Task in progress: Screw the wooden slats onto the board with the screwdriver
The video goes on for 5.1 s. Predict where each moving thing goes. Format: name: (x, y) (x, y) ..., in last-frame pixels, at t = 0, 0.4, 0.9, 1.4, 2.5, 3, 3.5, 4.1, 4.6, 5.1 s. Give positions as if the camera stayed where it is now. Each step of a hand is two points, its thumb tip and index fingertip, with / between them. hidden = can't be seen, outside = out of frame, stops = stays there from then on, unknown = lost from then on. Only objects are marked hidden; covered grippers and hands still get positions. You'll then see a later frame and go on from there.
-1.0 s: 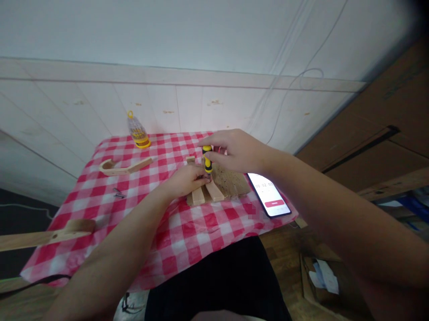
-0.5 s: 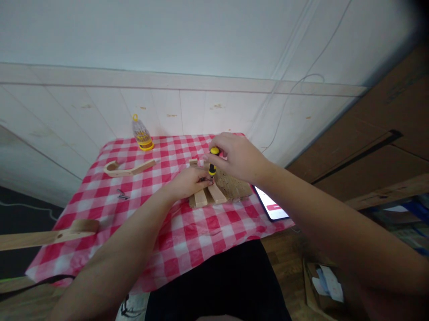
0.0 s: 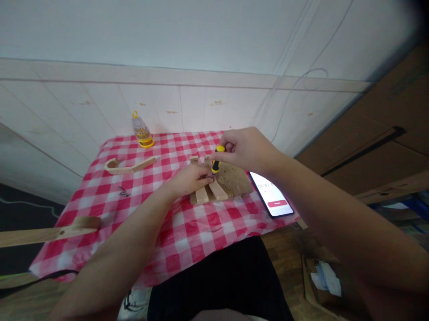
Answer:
right hand: (213, 155)/(221, 154) (222, 156)/(207, 153) (214, 150)/(210, 148) (214, 151)/(222, 154) (216, 151)/(205, 148) (215, 154)/(211, 154) (214, 156)/(219, 158) (218, 152)/(215, 153) (212, 154)/(199, 144) (209, 153)/(217, 152)

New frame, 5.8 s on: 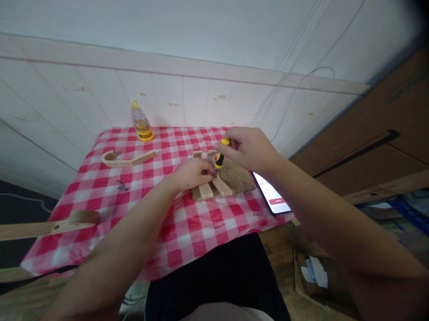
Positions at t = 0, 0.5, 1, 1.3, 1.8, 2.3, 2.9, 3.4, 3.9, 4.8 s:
right hand: (215, 145)/(224, 151) (217, 150)/(226, 152) (221, 151)/(221, 151) (216, 146)/(217, 147) (216, 150)/(224, 149) (224, 153)/(216, 147) (214, 149)/(223, 151) (227, 151)/(217, 145) (220, 145)/(228, 153) (217, 155)/(212, 143)

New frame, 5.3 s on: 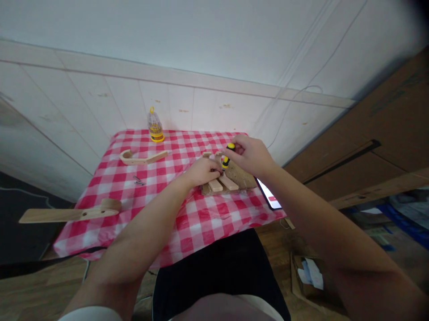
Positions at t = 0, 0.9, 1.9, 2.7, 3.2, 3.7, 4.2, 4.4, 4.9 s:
right hand: (223, 151)/(232, 152) (230, 153)/(221, 150) (230, 155)/(222, 156) (223, 153)/(234, 159) (230, 154)/(224, 153) (221, 150)/(222, 152) (226, 148)/(237, 156) (228, 154)/(227, 156) (224, 148)/(233, 154)

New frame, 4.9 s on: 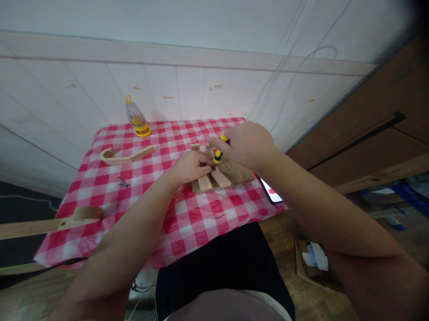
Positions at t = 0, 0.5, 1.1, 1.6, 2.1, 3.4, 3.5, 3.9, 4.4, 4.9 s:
yellow and black screwdriver: (219, 152) (222, 154) (220, 153) (221, 151) (221, 155) (220, 153) (220, 154) (221, 154) (230, 153) (231, 123)
curved wooden slat: (218, 177) (218, 177) (218, 176) (219, 176) (218, 176) (218, 176) (219, 176) (219, 176) (218, 175) (217, 164)
left hand: (209, 168)/(215, 169) (210, 168)/(215, 169) (209, 167)/(215, 169) (210, 167)/(215, 169) (209, 167)/(214, 168) (210, 167)/(215, 168) (210, 167)/(215, 168) (210, 167)/(215, 168) (210, 167)/(216, 168) (190, 151)/(196, 153)
right hand: (210, 138)/(223, 145) (214, 138)/(228, 144) (223, 147)/(209, 141) (212, 134)/(223, 144) (212, 146)/(223, 149) (211, 140)/(224, 147) (211, 140)/(224, 147) (219, 153)/(213, 150) (224, 143)/(238, 152) (236, 139)/(238, 134)

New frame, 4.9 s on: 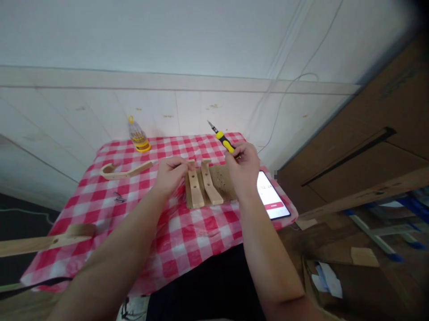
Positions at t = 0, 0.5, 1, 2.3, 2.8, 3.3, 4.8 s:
yellow and black screwdriver: (225, 142) (246, 156) (240, 155) (211, 148) (206, 155) (211, 151) hidden
brown rectangular board: (216, 185) (216, 185) (211, 183) (182, 171) (181, 172) (182, 171) (179, 174)
curved wooden slat: (195, 187) (195, 187) (195, 187) (195, 187) (195, 187) (149, 176) (149, 177)
left hand: (186, 168)/(192, 169) (180, 161)/(183, 170) (184, 170)/(180, 178) (157, 158)/(158, 167) (143, 167)/(140, 167) (151, 165)/(154, 166) (156, 166)/(156, 167)
right hand: (229, 156)/(231, 152) (239, 158)/(239, 154) (231, 158)/(233, 159) (203, 150)/(205, 151) (202, 155)/(200, 153) (202, 154)/(202, 153) (201, 148)/(189, 159)

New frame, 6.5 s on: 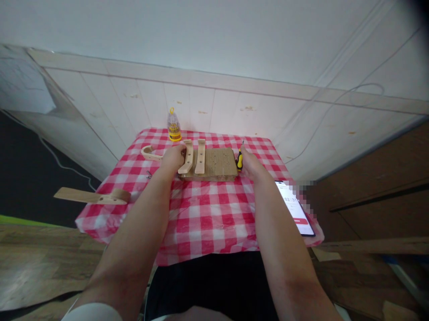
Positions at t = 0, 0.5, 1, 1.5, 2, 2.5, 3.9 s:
yellow and black screwdriver: (240, 160) (248, 158) (248, 156) (244, 155) (236, 152) (241, 147) (224, 157)
curved wooden slat: (153, 156) (153, 156) (152, 150) (177, 123) (221, 144) (225, 151) (216, 165)
left hand: (184, 155)/(188, 152) (184, 153)/(186, 150) (177, 151)/(175, 153) (188, 138)/(193, 137) (222, 157)/(227, 162) (217, 139)/(220, 139) (204, 156)/(208, 158)
right hand: (242, 141)/(233, 155) (250, 141)/(241, 153) (251, 139)/(244, 154) (247, 140)/(243, 150) (227, 143)/(226, 147) (226, 147)/(228, 151) (219, 160)/(217, 154)

